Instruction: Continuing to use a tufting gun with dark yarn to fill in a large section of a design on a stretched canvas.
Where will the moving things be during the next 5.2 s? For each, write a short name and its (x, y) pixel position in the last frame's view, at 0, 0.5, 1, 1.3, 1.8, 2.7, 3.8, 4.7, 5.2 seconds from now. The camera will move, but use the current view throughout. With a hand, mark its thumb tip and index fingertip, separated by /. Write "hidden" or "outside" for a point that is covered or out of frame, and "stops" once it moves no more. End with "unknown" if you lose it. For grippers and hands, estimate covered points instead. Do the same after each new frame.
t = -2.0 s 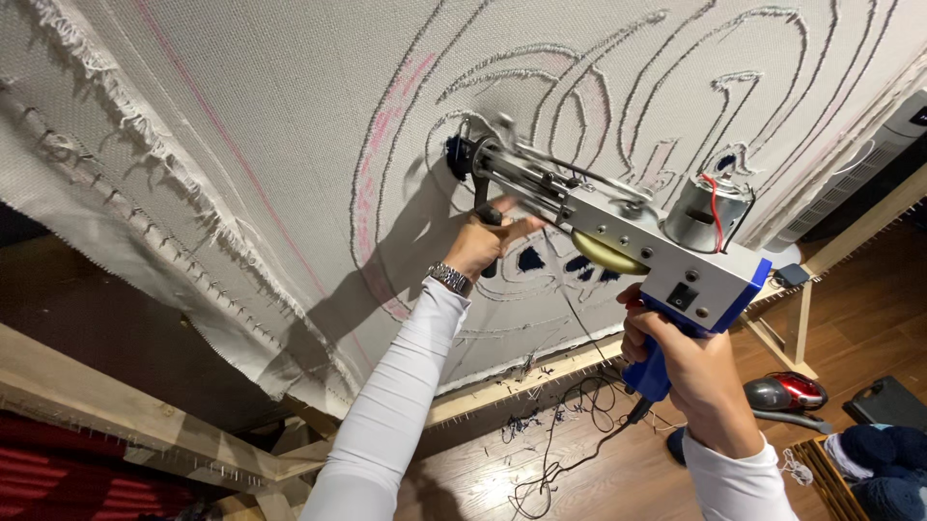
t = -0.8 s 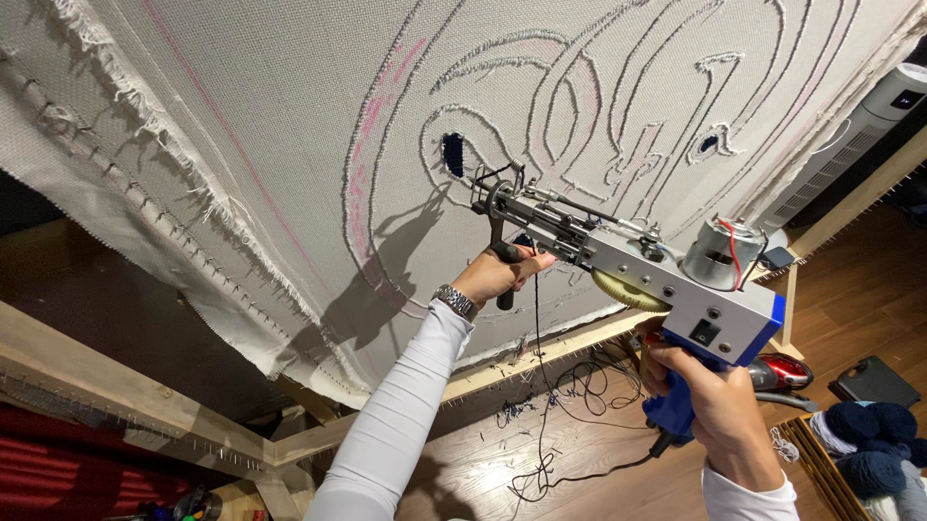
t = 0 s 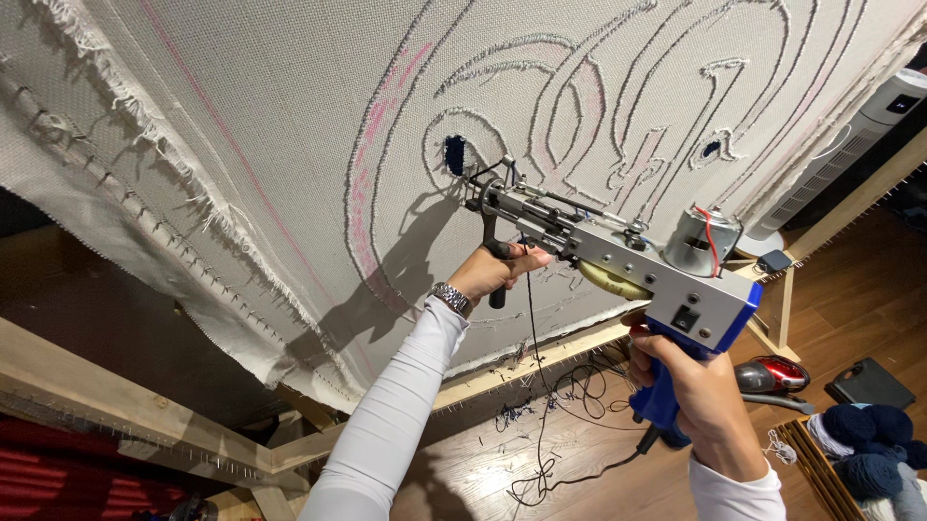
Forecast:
silver and blue tufting gun: (637, 269) (607, 248) (618, 235) (623, 230) (663, 269) (671, 289) (613, 252) (619, 237) (638, 252)
left hand: (546, 259)/(537, 266) (524, 234)/(516, 221) (523, 221)/(511, 203) (529, 216)/(519, 204) (549, 235)/(540, 251) (567, 267)/(575, 269) (533, 239)/(505, 248) (524, 219)/(522, 222) (540, 223)/(516, 232)
right hand: (636, 338)/(628, 329) (607, 312)/(602, 304) (616, 301)/(613, 295) (616, 301)/(612, 287) (658, 333)/(644, 317) (673, 363)/(672, 367) (611, 315)/(597, 303) (617, 300)/(610, 294) (636, 318)/(618, 296)

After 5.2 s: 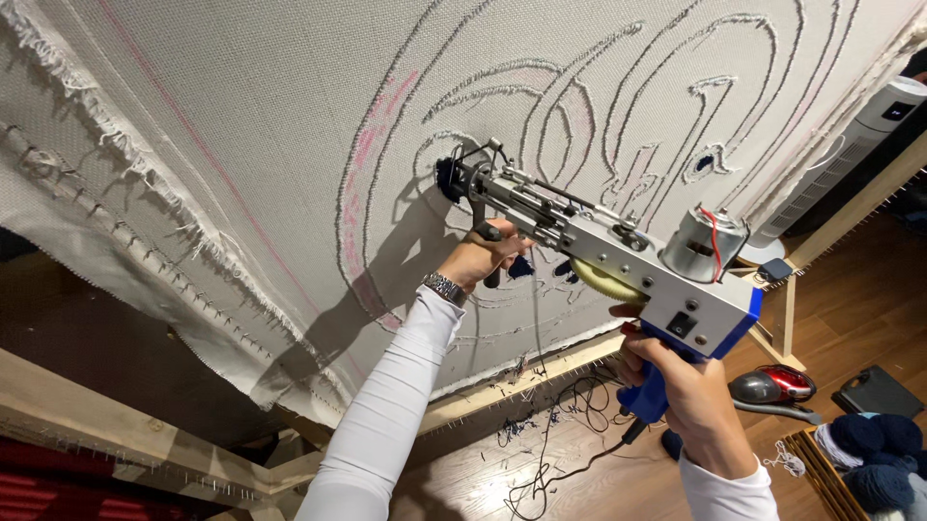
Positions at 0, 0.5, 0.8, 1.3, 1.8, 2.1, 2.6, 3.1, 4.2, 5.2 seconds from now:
silver and blue tufting gun: (632, 269) (683, 305) (656, 307) (646, 302) (646, 303) (614, 281) (607, 275) (613, 266) (687, 309) (684, 330)
left hand: (534, 241)/(510, 250) (557, 263)/(542, 281) (552, 289)/(525, 301) (554, 286)/(528, 297) (549, 287)/(528, 287) (533, 264)/(509, 273) (518, 248)/(510, 258) (493, 227)/(507, 231) (563, 266)/(553, 288) (556, 292)/(542, 298)
right hand: (630, 338)/(612, 315) (679, 378)/(662, 356) (657, 382)/(666, 390) (646, 375)/(658, 387) (645, 370)/(636, 365) (614, 347)/(618, 344) (604, 334)/(600, 326) (615, 324)/(609, 314) (687, 384)/(685, 378) (713, 419)/(685, 392)

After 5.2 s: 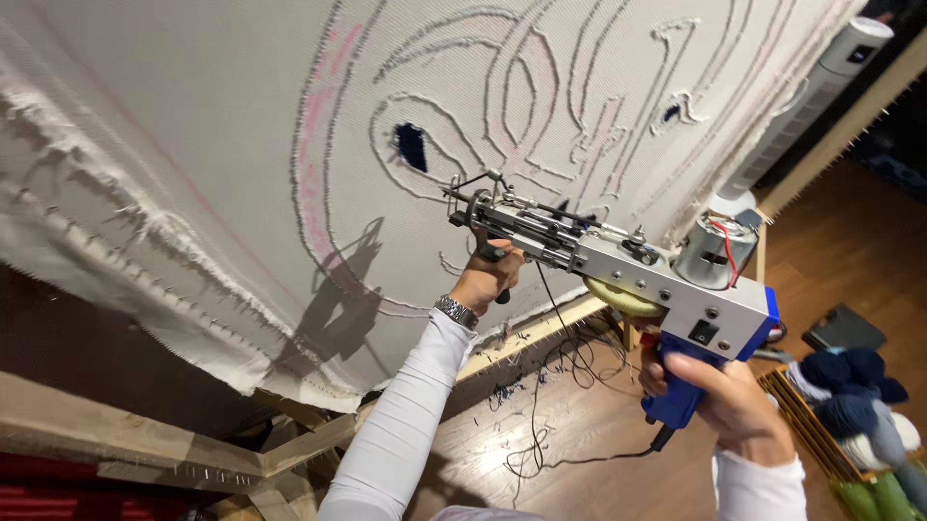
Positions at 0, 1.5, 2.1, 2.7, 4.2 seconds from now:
silver and blue tufting gun: (649, 281) (573, 322) (591, 301) (631, 268) (571, 226)
left hand: (525, 255)/(511, 262) (469, 304)/(464, 303) (479, 283)/(475, 288) (511, 240)/(493, 225) (486, 198)/(481, 180)
right hand: (677, 363)/(651, 340) (678, 259)/(682, 241) (599, 360)/(597, 359) (621, 341)/(634, 356) (570, 295)/(571, 295)

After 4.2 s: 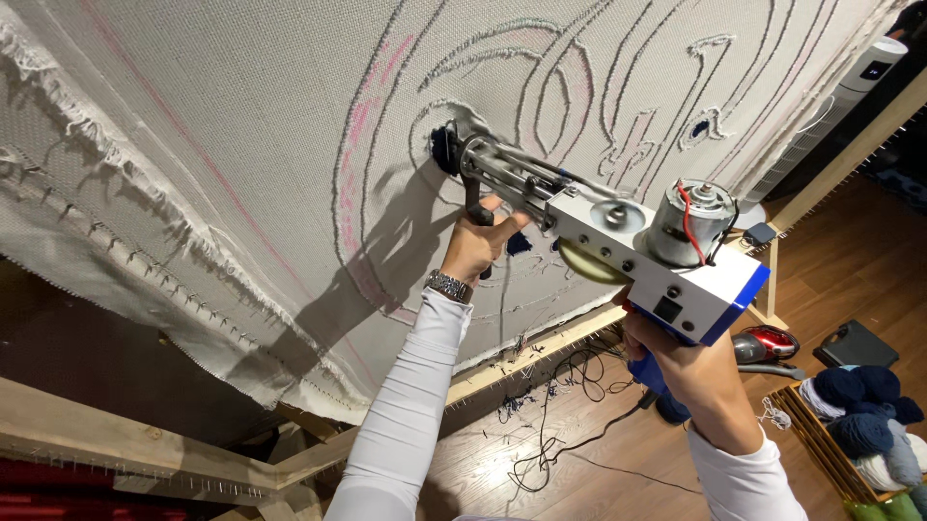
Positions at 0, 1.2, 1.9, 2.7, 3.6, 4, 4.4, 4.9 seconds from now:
silver and blue tufting gun: (620, 246) (715, 304) (703, 294) (723, 269) (655, 246) (639, 294) (662, 329) (670, 325)
left hand: (528, 215)/(520, 195) (579, 246)/(587, 258) (588, 258)/(576, 263) (573, 223)/(587, 213) (526, 229)/(530, 224) (514, 276)/(515, 278) (541, 305)/(538, 303) (546, 321)/(536, 304)
right hand: (625, 317)/(625, 317) (718, 379)/(712, 363) (709, 374)/(702, 347) (733, 347)/(786, 297) (608, 415)/(609, 380) (645, 360)/(639, 340) (658, 379)/(659, 370) (675, 382)/(665, 380)

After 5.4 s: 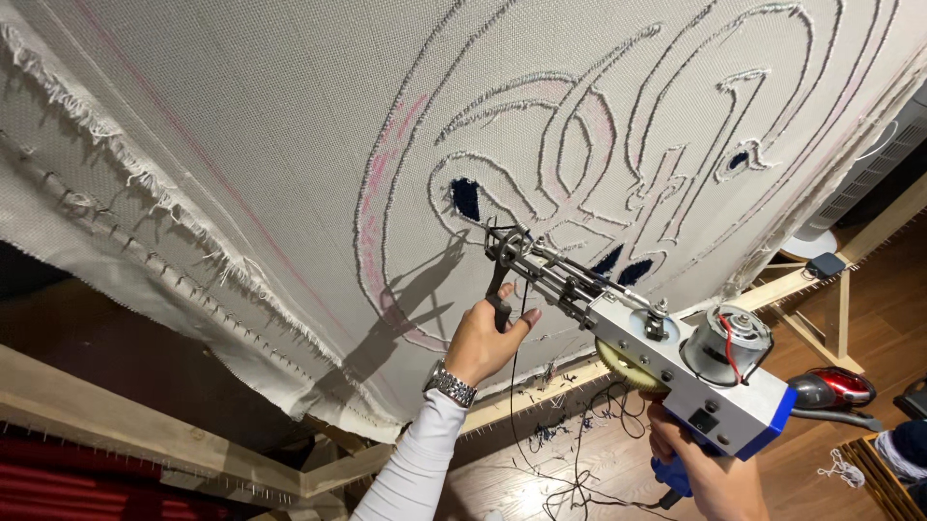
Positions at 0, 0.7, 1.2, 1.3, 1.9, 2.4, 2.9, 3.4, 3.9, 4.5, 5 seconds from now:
silver and blue tufting gun: (659, 355) (655, 363) (647, 345) (646, 342) (638, 337) (641, 332) (648, 340) (662, 342) (643, 334) (637, 324) (617, 303)
left hand: (536, 312)/(513, 282) (506, 322)/(488, 341) (504, 310)/(486, 328) (503, 309)/(485, 328) (499, 306)/(481, 325) (500, 304)/(479, 327) (512, 313)/(488, 339) (517, 312)/(493, 340) (502, 306)/(477, 335) (496, 300)/(472, 330) (481, 284)/(460, 310)
right hand: (652, 412)/(662, 418) (651, 417)/(649, 410) (644, 403)/(641, 390) (644, 401)/(639, 384) (638, 395)/(639, 383) (641, 392)/(637, 381) (653, 401)/(664, 414) (667, 409)/(671, 412) (648, 401)/(647, 389) (642, 394)/(637, 376) (624, 376)/(616, 357)

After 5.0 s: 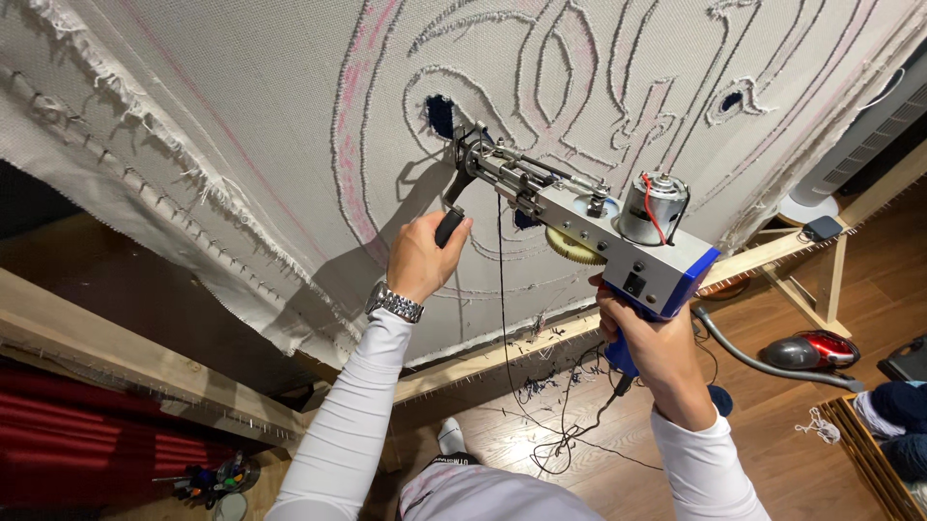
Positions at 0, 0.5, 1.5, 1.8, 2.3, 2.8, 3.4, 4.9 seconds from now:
silver and blue tufting gun: (597, 236) (584, 222) (597, 205) (603, 209) (663, 244) (679, 262) (633, 261) (589, 220)
left hand: (467, 221)/(446, 247) (455, 210)/(438, 235) (448, 186)/(428, 212) (456, 187)/(441, 210) (545, 226)/(554, 229) (558, 259)/(559, 269) (541, 271)/(540, 256) (500, 216)/(485, 193)
right hand: (598, 303)/(592, 286) (584, 288)/(578, 277) (593, 269)/(587, 260) (597, 270)/(592, 257) (655, 315)/(654, 295) (679, 331)/(668, 317) (630, 322)/(629, 325) (589, 281)/(582, 273)

